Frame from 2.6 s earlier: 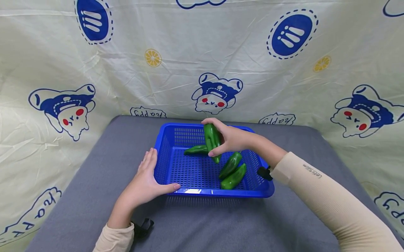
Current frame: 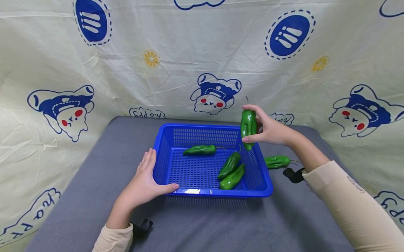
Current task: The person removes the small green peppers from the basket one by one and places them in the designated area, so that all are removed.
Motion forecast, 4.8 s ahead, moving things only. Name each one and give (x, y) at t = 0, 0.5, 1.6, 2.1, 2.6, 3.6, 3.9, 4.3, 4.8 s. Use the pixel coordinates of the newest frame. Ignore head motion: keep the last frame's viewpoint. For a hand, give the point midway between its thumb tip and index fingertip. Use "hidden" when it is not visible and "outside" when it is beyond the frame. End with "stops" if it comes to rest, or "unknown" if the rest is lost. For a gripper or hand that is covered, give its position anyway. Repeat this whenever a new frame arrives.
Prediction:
large green pepper: (249, 128) (259, 129) (274, 138) (278, 143) (280, 148) (284, 158) (284, 162) (283, 169) (283, 176)
right hand: (249, 123) (260, 123) (275, 131) (279, 136) (281, 141) (285, 151) (285, 154) (284, 161) (284, 167)

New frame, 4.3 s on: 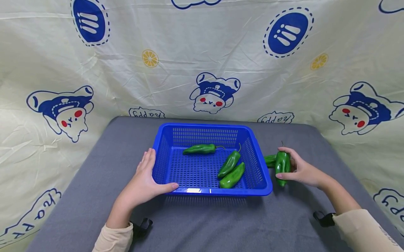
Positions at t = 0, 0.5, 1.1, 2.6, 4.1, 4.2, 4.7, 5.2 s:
large green pepper: (283, 167) (282, 174) (282, 178) (280, 181) stops
right hand: (284, 160) (283, 165) (282, 169) (283, 160) (284, 137) (284, 135) (277, 130) (266, 125)

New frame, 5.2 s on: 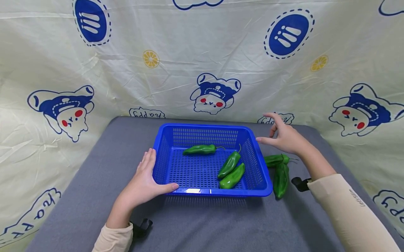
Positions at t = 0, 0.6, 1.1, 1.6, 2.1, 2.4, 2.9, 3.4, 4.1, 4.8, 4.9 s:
right hand: (266, 126) (253, 124) (243, 125) (237, 126) (236, 125) (235, 124) (229, 124) (222, 124) (211, 132) (206, 141) (205, 142)

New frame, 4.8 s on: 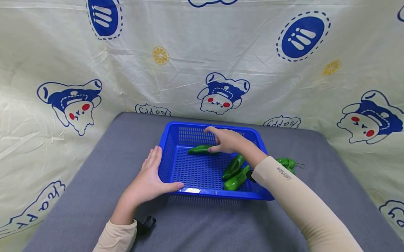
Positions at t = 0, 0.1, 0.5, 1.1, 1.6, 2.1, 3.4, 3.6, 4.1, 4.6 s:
right hand: (212, 141) (212, 142) (211, 145) (211, 148) (212, 150) (211, 150) (212, 151) (211, 152) (211, 152) (208, 150)

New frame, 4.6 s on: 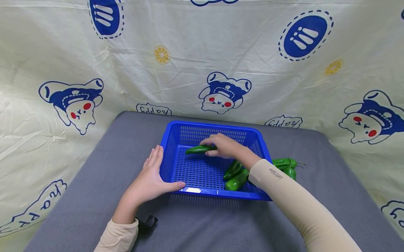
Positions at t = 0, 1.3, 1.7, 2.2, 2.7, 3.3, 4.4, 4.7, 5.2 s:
slender green pepper: (202, 149) (204, 137) (208, 134) (215, 130) (220, 126) (231, 123) (265, 129) (275, 133) (283, 140)
right hand: (209, 150) (211, 137) (215, 135) (222, 132) (228, 127) (238, 125) (272, 131) (281, 135) (288, 141)

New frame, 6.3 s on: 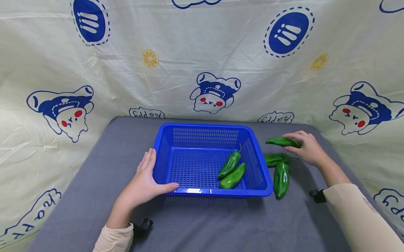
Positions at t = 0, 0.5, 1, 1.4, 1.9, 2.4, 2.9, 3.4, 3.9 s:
slender green pepper: (283, 141) (278, 142) (274, 142) (273, 144) (273, 147) (275, 149) stops
right hand: (288, 142) (283, 142) (279, 143) (279, 145) (279, 146) (280, 143) (284, 134) (281, 127) (272, 123)

